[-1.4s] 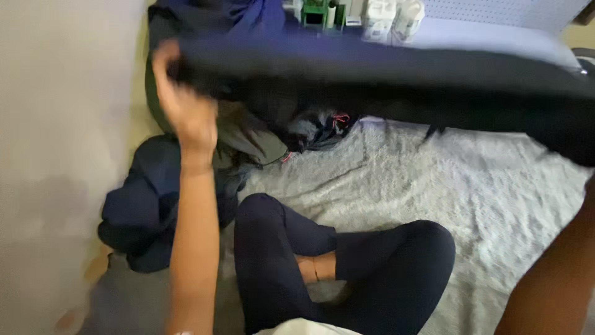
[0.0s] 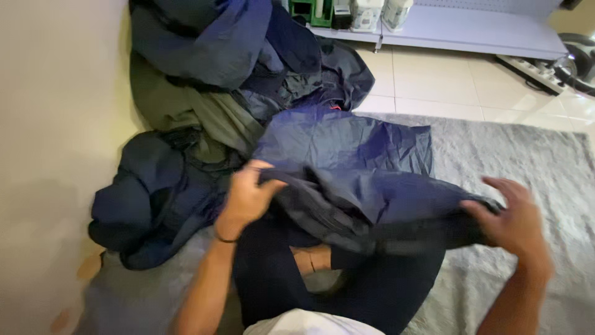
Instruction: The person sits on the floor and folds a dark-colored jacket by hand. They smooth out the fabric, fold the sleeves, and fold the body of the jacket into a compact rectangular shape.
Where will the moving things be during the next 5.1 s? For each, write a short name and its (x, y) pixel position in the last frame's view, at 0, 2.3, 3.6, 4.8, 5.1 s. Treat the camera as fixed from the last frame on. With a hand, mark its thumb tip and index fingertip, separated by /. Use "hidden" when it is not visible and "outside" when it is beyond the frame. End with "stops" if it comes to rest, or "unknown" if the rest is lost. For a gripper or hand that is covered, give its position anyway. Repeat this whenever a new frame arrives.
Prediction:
dark navy nylon jacket: (358, 181) (362, 72) (360, 143) (350, 145) (348, 149)
left hand: (282, 186)/(272, 172) (192, 80)/(196, 51) (319, 206)/(325, 192) (336, 191)/(336, 195) (318, 156)/(310, 171)
right hand: (465, 213)/(479, 189) (566, 107)/(561, 94) (409, 137)/(408, 129) (326, 209)/(342, 191) (351, 222)/(352, 218)

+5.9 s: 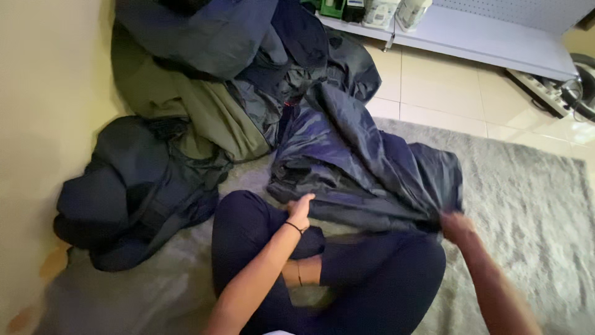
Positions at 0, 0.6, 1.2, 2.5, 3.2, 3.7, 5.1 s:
dark navy nylon jacket: (358, 172) (363, 172) (365, 168) (362, 173) (362, 184) (360, 177) (344, 172)
left hand: (321, 190)/(306, 197) (320, 206)/(334, 188) (315, 168)/(307, 163) (304, 170)/(292, 175) (287, 209)/(276, 197) (296, 176)/(282, 168) (278, 173)/(267, 169)
right hand: (440, 231)/(439, 224) (336, 169)/(335, 167) (350, 182)/(346, 184) (393, 219)/(377, 181) (432, 251)/(425, 248) (434, 214)/(438, 219) (403, 201)/(413, 206)

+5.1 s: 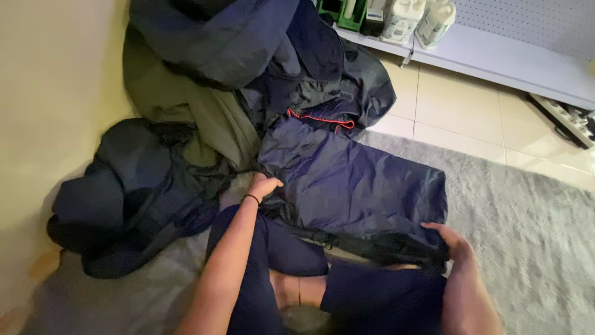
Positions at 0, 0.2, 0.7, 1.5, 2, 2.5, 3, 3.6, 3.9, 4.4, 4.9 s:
dark navy nylon jacket: (351, 191) (365, 191) (357, 189) (343, 189) (343, 189) (343, 189) (344, 191) (341, 194) (339, 192) (341, 195) (344, 192)
left hand: (282, 187)/(271, 181) (291, 192)/(285, 180) (304, 201)/(295, 166) (324, 211)/(305, 216) (303, 193)/(299, 200) (303, 192)/(296, 196) (327, 198)/(294, 196) (323, 214)/(308, 202) (319, 205)/(303, 189) (320, 213)/(298, 199) (327, 207)/(293, 204)
right hand: (413, 228)/(423, 232) (454, 225)/(453, 217) (392, 182)/(403, 183) (370, 211)/(378, 201) (369, 214)/(385, 204) (358, 200)/(390, 198) (359, 200)/(393, 200) (351, 207)/(384, 223) (337, 217)/(363, 230) (338, 217)/(362, 229) (346, 219)/(365, 230)

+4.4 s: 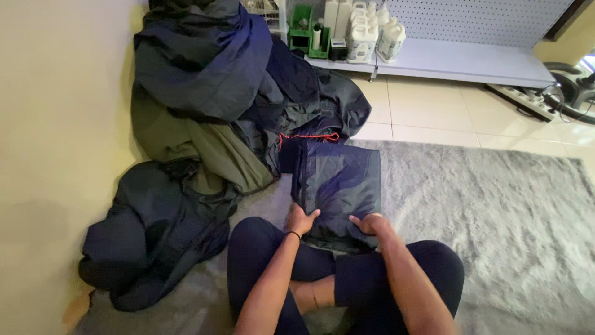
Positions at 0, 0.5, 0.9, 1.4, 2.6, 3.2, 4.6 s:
dark navy nylon jacket: (337, 195) (340, 193) (344, 191) (345, 185) (343, 186) (341, 186) (337, 186)
left hand: (322, 213)/(301, 206) (327, 208)/(298, 213) (328, 208)/(296, 206) (329, 198)/(308, 188) (318, 166)/(314, 169) (330, 185)/(310, 196) (319, 205)/(303, 209)
right hand: (339, 216)/(363, 224) (346, 217)/(367, 225) (331, 210)/(354, 204) (334, 221)/(353, 198) (361, 200)/(374, 192) (347, 213)/(373, 186) (341, 214)/(339, 205)

